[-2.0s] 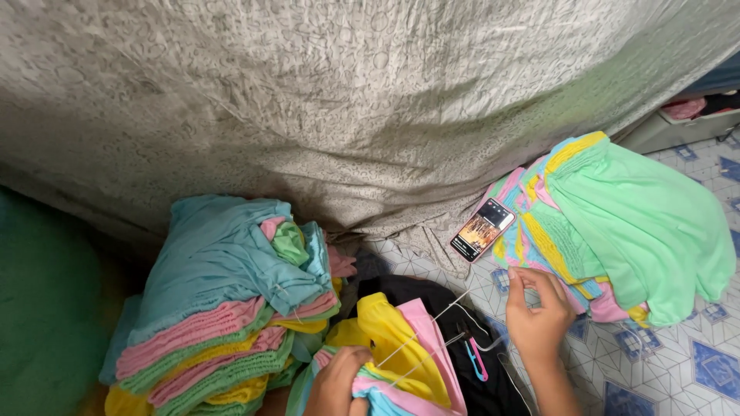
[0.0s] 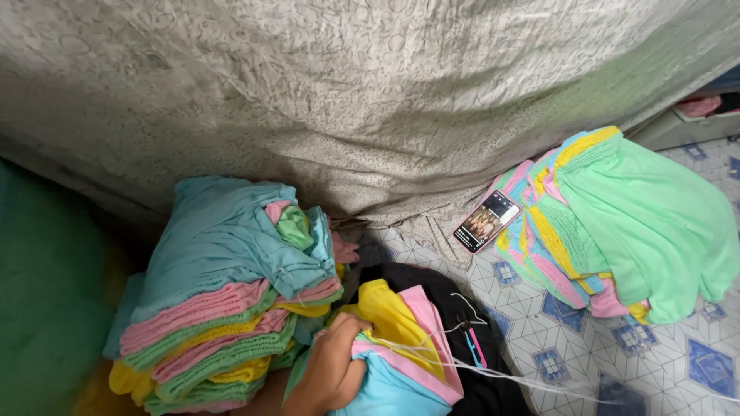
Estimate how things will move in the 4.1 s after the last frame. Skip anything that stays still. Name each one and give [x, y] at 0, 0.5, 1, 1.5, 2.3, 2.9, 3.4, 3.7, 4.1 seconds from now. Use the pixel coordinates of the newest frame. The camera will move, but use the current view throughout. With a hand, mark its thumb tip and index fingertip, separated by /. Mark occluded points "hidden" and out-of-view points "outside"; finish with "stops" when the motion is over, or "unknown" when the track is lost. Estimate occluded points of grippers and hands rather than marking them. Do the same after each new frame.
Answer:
needle with white thread: hidden [396, 344] [505, 286] [469, 303] [398, 338] [420, 340] [419, 343] [400, 331] [398, 331]
left hand: [359, 354]/[372, 330] [373, 359]/[381, 341] [375, 353]/[383, 339] [372, 352]/[380, 335] [386, 366]/[393, 347] [386, 377]/[392, 344] [376, 364]/[387, 345] [396, 360]/[397, 344] [395, 355]/[397, 343]

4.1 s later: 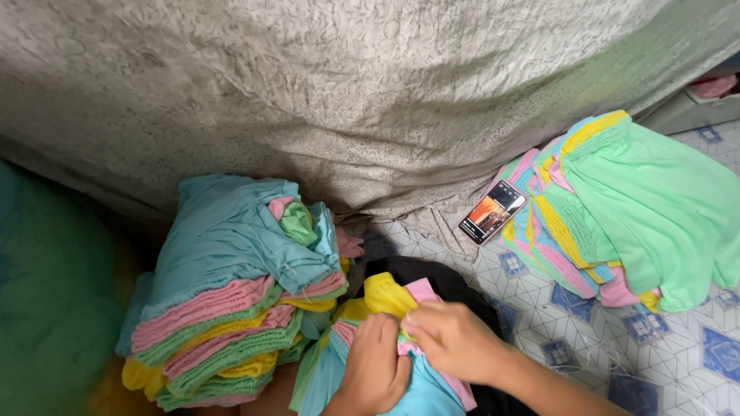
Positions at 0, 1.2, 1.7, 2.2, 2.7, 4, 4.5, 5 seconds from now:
bundle of pastel shorts: [387, 350] [386, 343] [386, 341] [385, 335] [386, 328] [381, 337] [383, 340] [387, 337]
needle with white thread: [406, 325] [389, 329] [385, 328] [467, 206] [543, 92] [384, 328] [550, 254] [495, 285]
left hand: [403, 348]/[404, 336] [380, 345]/[389, 332] [379, 340]/[388, 329] [378, 344]/[385, 329] [381, 346]/[383, 334] [376, 348]/[381, 332] stops
right hand: [411, 327]/[422, 337] [393, 328]/[392, 328] [390, 327]/[389, 328] unknown

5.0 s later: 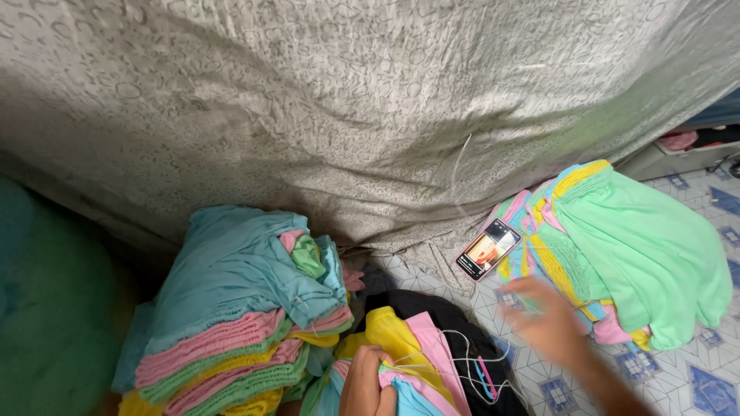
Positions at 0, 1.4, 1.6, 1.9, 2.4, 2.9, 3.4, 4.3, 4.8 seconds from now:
bundle of pastel shorts: [395, 370] [402, 376] [399, 379] [401, 379] [406, 378] [417, 376] stops
pink and blue thread snips: [483, 376] [483, 376] [483, 376] [483, 376] [483, 376] [483, 376] [483, 376] [481, 361] [519, 389]
needle with white thread: [497, 318] [503, 378] [398, 371] [415, 378] [536, 323] [536, 350] [447, 392] [410, 363] [413, 363]
left hand: [386, 383]/[392, 370] [390, 380]/[397, 364] [389, 384]/[393, 366] [388, 385]/[394, 369] [388, 384]/[394, 367] [416, 411]/[406, 410] [408, 393]/[399, 401] [405, 378]/[401, 389] [406, 375]/[409, 383]
right hand: [512, 305]/[513, 290] [636, 310]/[664, 298] [407, 378]/[403, 367] [402, 383]/[401, 379] [647, 296]/[650, 296] [653, 291]/[661, 277] [503, 388]/[510, 395] [482, 374]/[487, 362] [505, 386]/[507, 385]

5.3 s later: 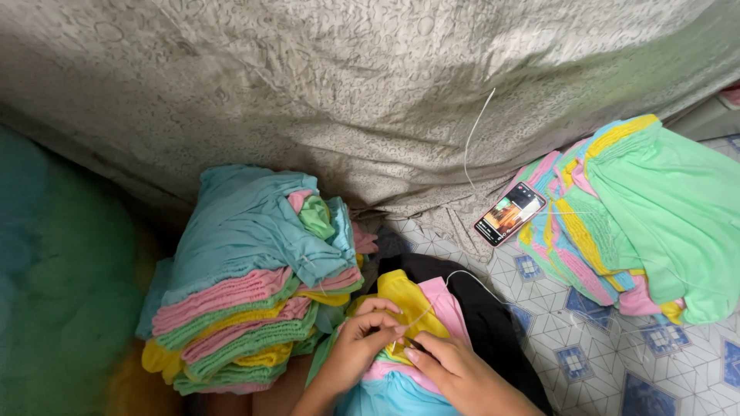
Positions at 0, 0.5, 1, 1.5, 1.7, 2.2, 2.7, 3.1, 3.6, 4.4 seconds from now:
bundle of pastel shorts: [399, 349] [399, 349] [399, 349] [399, 349] [399, 349] [399, 349] [399, 349] [399, 349] [399, 349] [411, 327]
pink and blue thread snips: [419, 348] [400, 356] [421, 348] [445, 340] [464, 347] [490, 355] [471, 380] [489, 363] [527, 353] [651, 280]
needle with white thread: [410, 325] [416, 331] [418, 327] [428, 325] [434, 334] [448, 328] [430, 362] [444, 353] [455, 339] [495, 328]
left hand: [402, 327]/[403, 337] [407, 335]/[408, 344] [408, 336]/[410, 340] [421, 334]/[425, 335] [426, 334]/[429, 335] [441, 341]/[444, 352] [438, 348]/[432, 363] [443, 335]/[442, 345] [432, 323]/[430, 331] [407, 346]/[401, 314]
right hand: [407, 351]/[409, 364] [394, 364]/[385, 354] [394, 358]/[408, 379] [416, 348]/[423, 357] [423, 350]/[433, 368] [453, 331]/[449, 326] [422, 382]/[437, 388] [435, 368]/[476, 375] [475, 348]/[498, 366] [638, 281]/[641, 282]

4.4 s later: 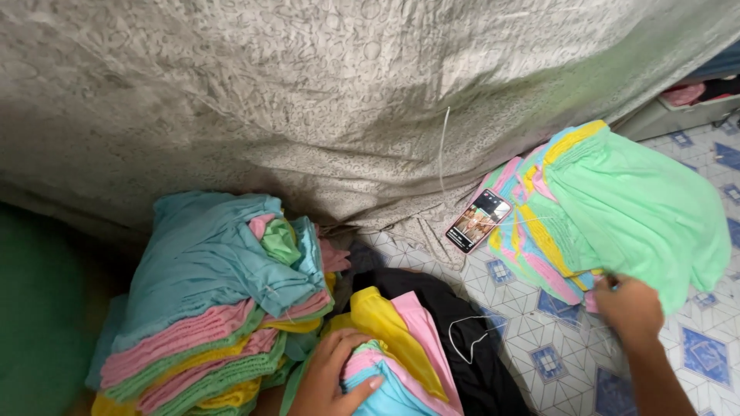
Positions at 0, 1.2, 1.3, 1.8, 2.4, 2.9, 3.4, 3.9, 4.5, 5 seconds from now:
bundle of pastel shorts: [379, 358] [366, 394] [366, 408] [566, 216] [659, 162] [610, 199] [584, 188] [625, 203] stops
bundle of pastel shorts: [202, 263] [202, 263] [202, 263] [202, 263] [202, 263] [202, 263] [202, 263] [202, 263] [189, 269] [145, 254]
pink and blue thread snips: [612, 283] hidden hidden hidden hidden [609, 244] [609, 234] [439, 374] [435, 379] [427, 374]
left hand: [380, 372]/[374, 338] outside/[353, 382] outside/[360, 385] [231, 346]/[184, 294] [243, 345]/[210, 316] [267, 353]/[241, 336] [141, 314]/[138, 299] [138, 382]/[127, 322] [118, 342]/[133, 310] [75, 219]/[56, 235]
right hand: [601, 282]/[604, 282] outside/[389, 376] outside/[391, 381] [650, 258]/[642, 208] [644, 200]/[653, 171] [601, 248]/[619, 249] [587, 235]/[617, 230] [431, 374]/[430, 360] [422, 382]/[425, 360] [416, 381]/[421, 346]

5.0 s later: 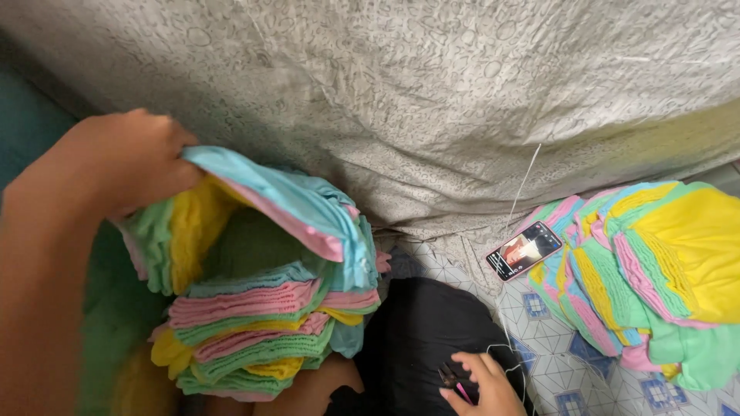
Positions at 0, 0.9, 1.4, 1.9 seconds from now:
bundle of pastel shorts: [243, 214] [436, 304] [482, 293] [514, 362]
pink and blue thread snips: [456, 386] [478, 408] outside hidden
left hand: [190, 170]/[169, 182] [347, 312]/[420, 186] [440, 299]/[419, 299] [410, 365]/[461, 261]
right hand: [443, 391]/[452, 358] [439, 247]/[426, 235] [558, 323]/[552, 203] [555, 370]/[470, 253]

